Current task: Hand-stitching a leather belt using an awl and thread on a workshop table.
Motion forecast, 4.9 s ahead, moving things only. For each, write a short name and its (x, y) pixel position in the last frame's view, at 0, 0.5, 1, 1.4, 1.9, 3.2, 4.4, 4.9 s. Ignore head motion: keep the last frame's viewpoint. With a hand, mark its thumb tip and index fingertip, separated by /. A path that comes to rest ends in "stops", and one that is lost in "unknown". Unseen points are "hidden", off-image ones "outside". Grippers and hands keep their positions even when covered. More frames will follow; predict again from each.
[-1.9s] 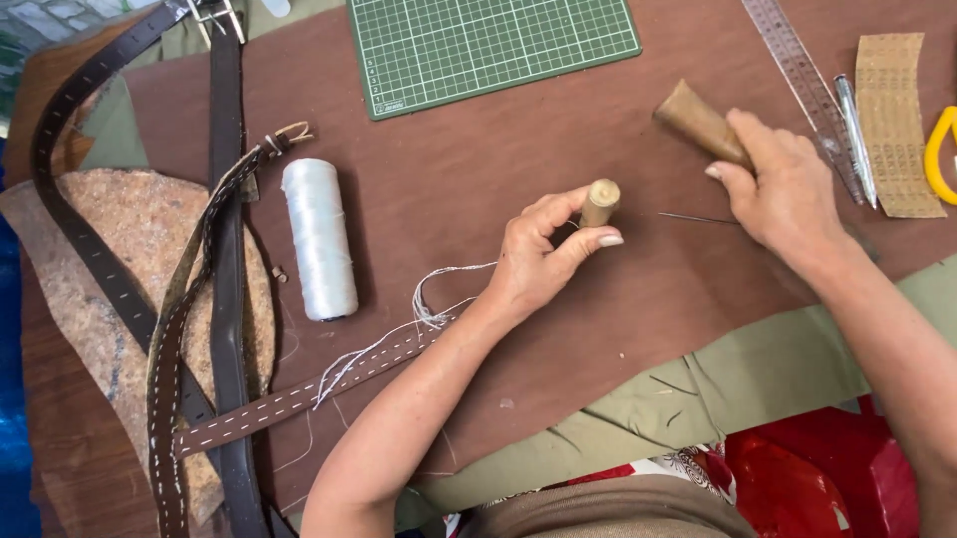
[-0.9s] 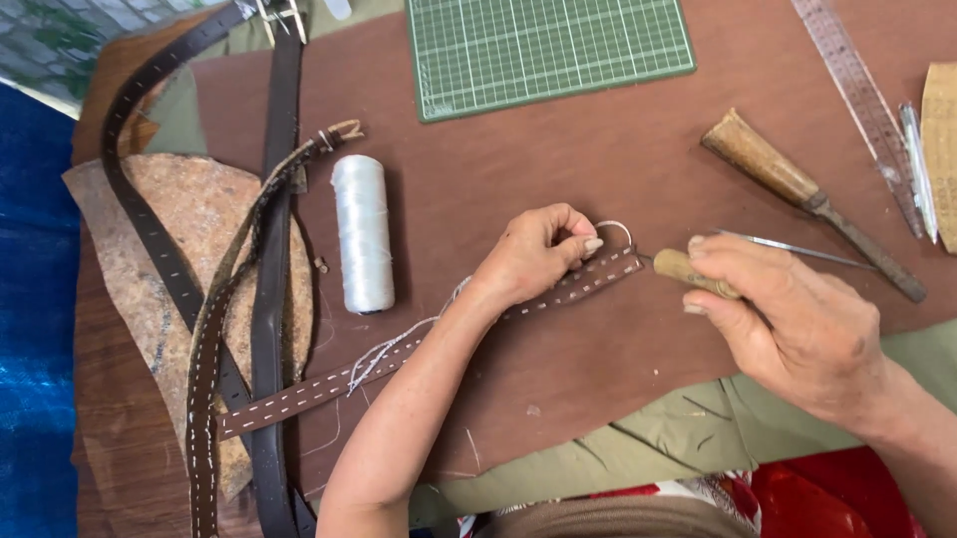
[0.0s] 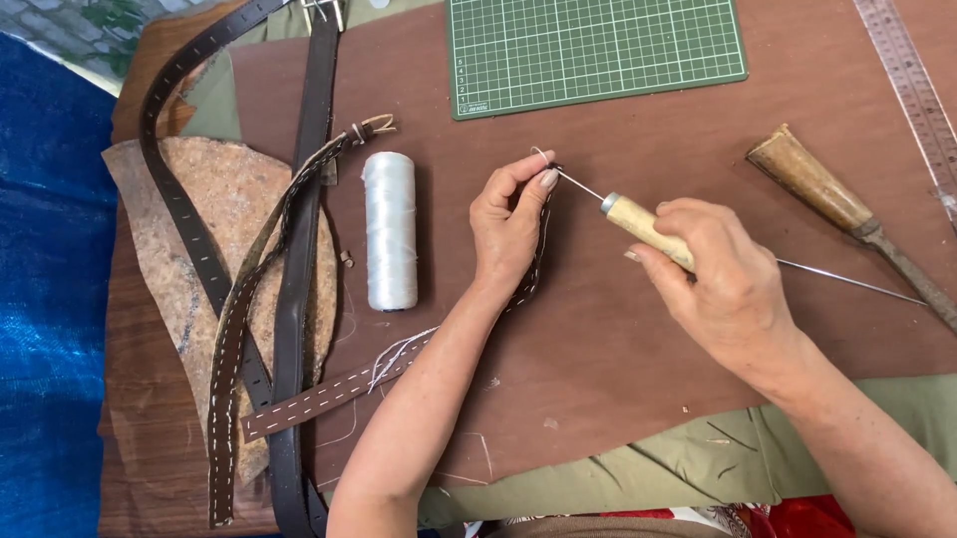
awl with light wooden handle: (628, 215) (617, 227) (624, 226) (626, 226) (623, 231) (616, 246) (627, 249) (638, 246)
brown leather strap with white stitching: (401, 363) (410, 343) (407, 346) (403, 347) (400, 347) (405, 345) (415, 336) (421, 328)
length of white thread: (407, 344) (411, 332) (410, 334) (407, 333) (404, 334) (408, 336) (469, 288) (473, 284)
left hand: (550, 177)/(551, 161) (550, 175)/(544, 167) (556, 181)/(557, 182) (557, 181)/(560, 185) (560, 184)/(561, 188) (557, 183)/(548, 177) (571, 191)/(564, 190) (587, 200)/(564, 191)
right hand: (642, 244)/(665, 226) (622, 251)/(629, 216) (631, 249)/(639, 212) (629, 249)/(636, 215) (626, 253)/(636, 219) (634, 250)/(617, 238) (646, 241)/(634, 241) (650, 238)/(633, 233)

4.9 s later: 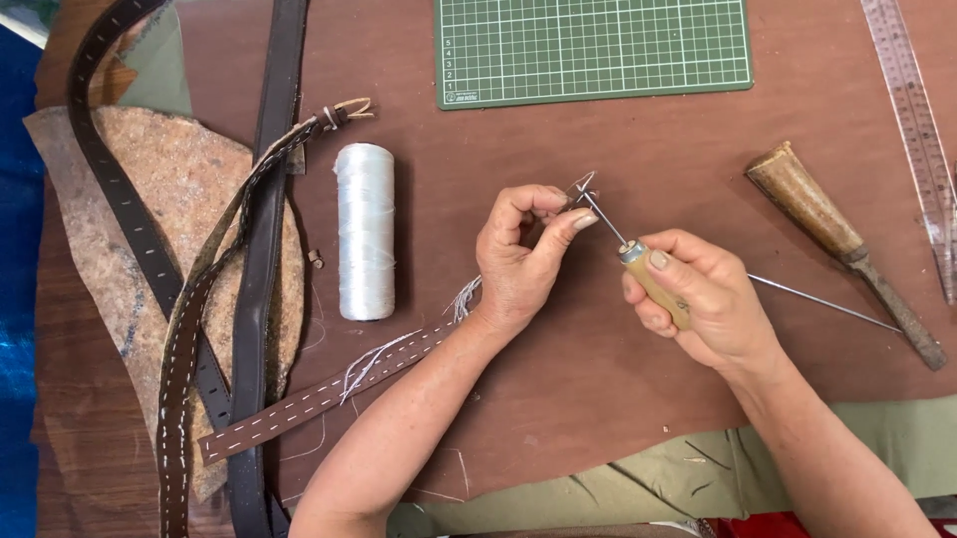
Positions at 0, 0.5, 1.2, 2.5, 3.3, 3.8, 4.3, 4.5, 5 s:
brown leather strap with white stitching: (407, 351) (402, 350) (392, 356) (351, 380) stops
length of white thread: (464, 299) (458, 297) (453, 301) (460, 312) (460, 305) (459, 306) (462, 310) (464, 317) (468, 318)
left hand: (590, 213)/(566, 202) (569, 203)/(557, 191) (573, 206)/(573, 203) (559, 208)/(587, 167) (550, 200)/(564, 195) (549, 198)/(559, 200) (559, 202)/(561, 207) (564, 207)/(563, 214) (563, 211)/(561, 207)
right hand: (652, 256)/(633, 249) (639, 279)/(638, 232) (652, 274)/(636, 242) (640, 294)/(625, 258) (644, 294)/(625, 258) (648, 282)/(634, 247) (648, 273)/(639, 237) (642, 273)/(638, 235) (628, 277)/(631, 235)

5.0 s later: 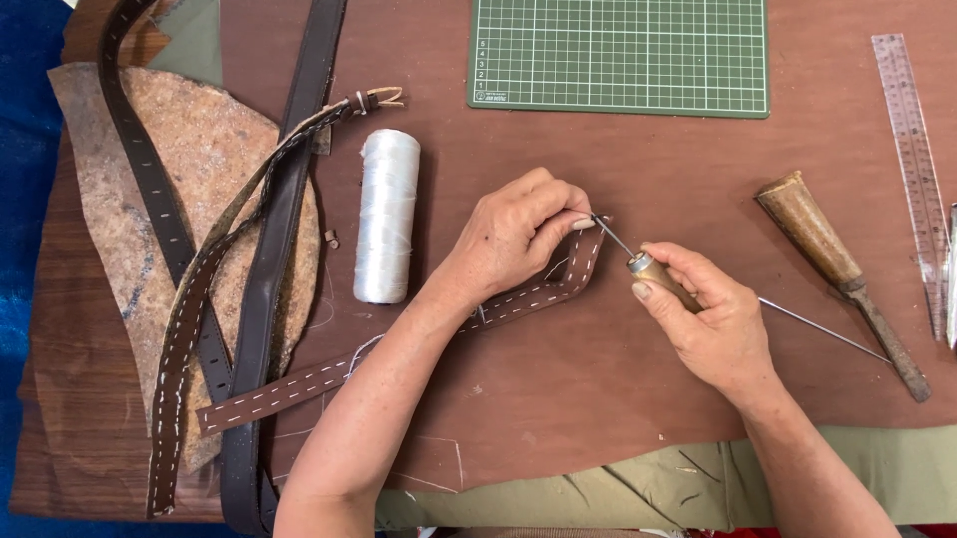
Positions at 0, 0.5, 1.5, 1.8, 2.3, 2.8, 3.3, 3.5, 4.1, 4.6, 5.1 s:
awl with light wooden handle: (649, 272) (637, 280) (646, 259) (644, 260) (635, 258) (629, 269) (632, 265) (631, 269) (638, 271) (629, 269) (634, 262)
brown leather strap with white stitching: (360, 362) (352, 365) (387, 349) (384, 351) (379, 357) (376, 363) (382, 359) stops
length of white thread: (481, 312) (473, 303) (565, 251) (569, 252) (396, 338) (393, 341) (404, 336) (406, 333) (400, 339) (404, 335) (406, 334)
left hand: (585, 216)/(584, 212) (571, 205)/(574, 206) (584, 194)/(588, 186) (593, 206)/(593, 193) (586, 208)/(587, 203) (570, 197)/(571, 193) (582, 204)/(582, 203) (576, 203)/(575, 205) (586, 214)/(601, 195) (576, 207)/(589, 196) (572, 203)/(586, 192)
right hand: (639, 288)/(646, 247) (635, 297)/(637, 257) (639, 276)/(647, 240) (638, 277)/(646, 241) (630, 276)/(639, 239) (643, 270)/(621, 251) (626, 281)/(638, 251) (623, 281)/(635, 250) (653, 266)/(620, 271) (622, 283)/(631, 252) (627, 278)/(635, 257)

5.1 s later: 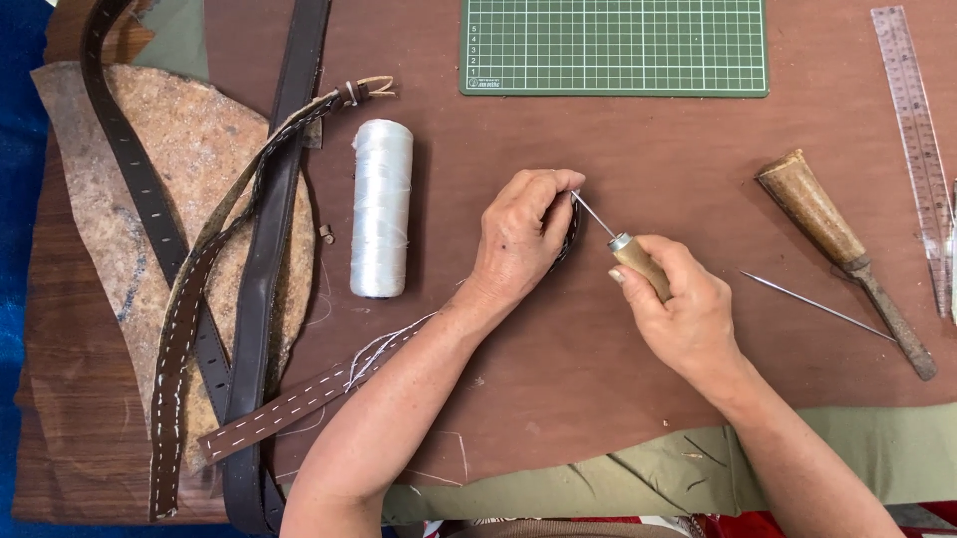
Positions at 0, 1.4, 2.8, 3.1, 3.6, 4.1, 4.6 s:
awl with light wooden handle: (630, 253) (662, 240) (646, 245) (707, 217) (752, 194) stops
brown leather strap with white stitching: (377, 356) (368, 367) (379, 354) (386, 356) (393, 353) (407, 345) (401, 344)
length of white thread: (401, 332) (560, 220) (577, 174) (588, 181) (618, 202) (604, 185) (616, 198)
left hand: (565, 194)/(578, 182) (538, 164)/(535, 148) (559, 179)/(566, 179) (569, 189)/(579, 193) (603, 204)/(608, 194) (610, 212)/(618, 199) (598, 204)/(605, 190)
right hand: (622, 269)/(630, 247) (649, 255)/(671, 236) (641, 262)/(658, 241) (695, 233)/(720, 211) (675, 228)/(674, 211) (628, 201)/(626, 201) (664, 189)/(659, 197)

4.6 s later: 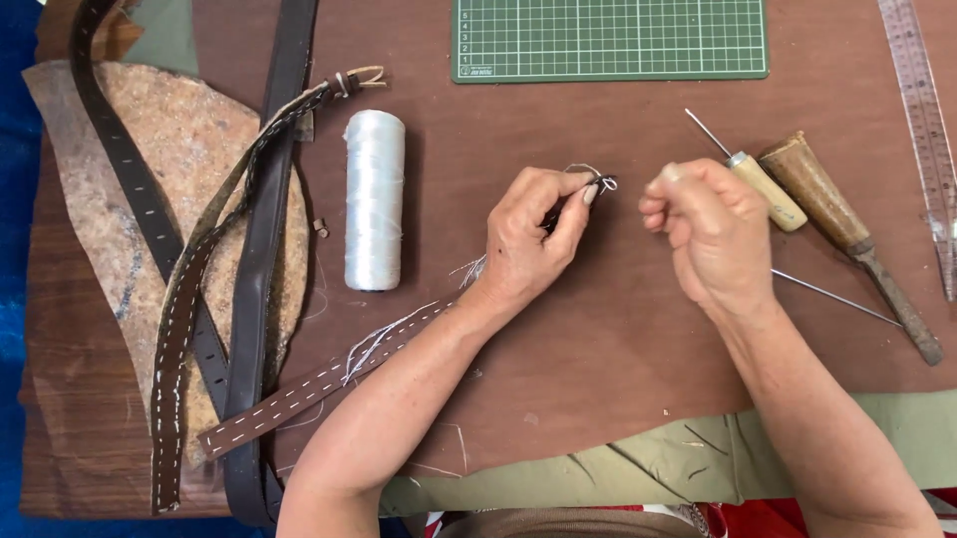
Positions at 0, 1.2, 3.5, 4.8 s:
brown leather strap with white stitching: (392, 338) (387, 342) (369, 360) (368, 363)
length of white thread: (607, 184) (608, 192) (625, 287) (630, 298)
right hand: (658, 174)/(653, 182) (612, 210)/(640, 186) outside/(943, 112) (603, 213)/(605, 199)

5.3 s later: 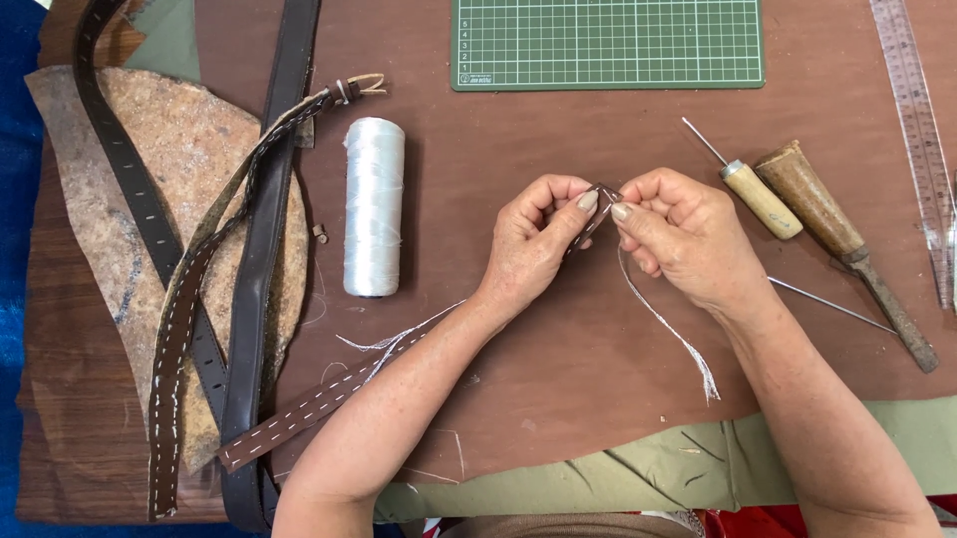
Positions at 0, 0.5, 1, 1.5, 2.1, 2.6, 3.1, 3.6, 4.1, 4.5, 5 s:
awl with light wooden handle: (746, 184) (746, 184) (746, 184) (746, 184) (746, 184) (715, 159) (667, 166) (659, 263) (655, 256) (658, 273) (646, 290)
length of white thread: (649, 306) (649, 307) (648, 307) (648, 308) (573, 268) (601, 313) (591, 311) stops
left hand: (595, 197)/(598, 192) (589, 198)/(597, 205) (595, 210)/(600, 203) (596, 215)/(600, 208) (577, 186)/(578, 177) (585, 194)/(593, 187) (579, 190)/(579, 177) (582, 187)/(581, 171) (588, 191)/(586, 173) (588, 195)/(585, 185) (594, 201)/(593, 189)
right hand: (620, 212)/(620, 206) (612, 217)/(610, 210) (615, 216)/(613, 210) (616, 219)/(614, 213) (583, 275)/(571, 263) (695, 170)/(710, 141) (673, 173)/(660, 165) (632, 192)/(621, 183) (645, 188)/(631, 172) (632, 201)/(627, 182) (610, 217)/(607, 178)

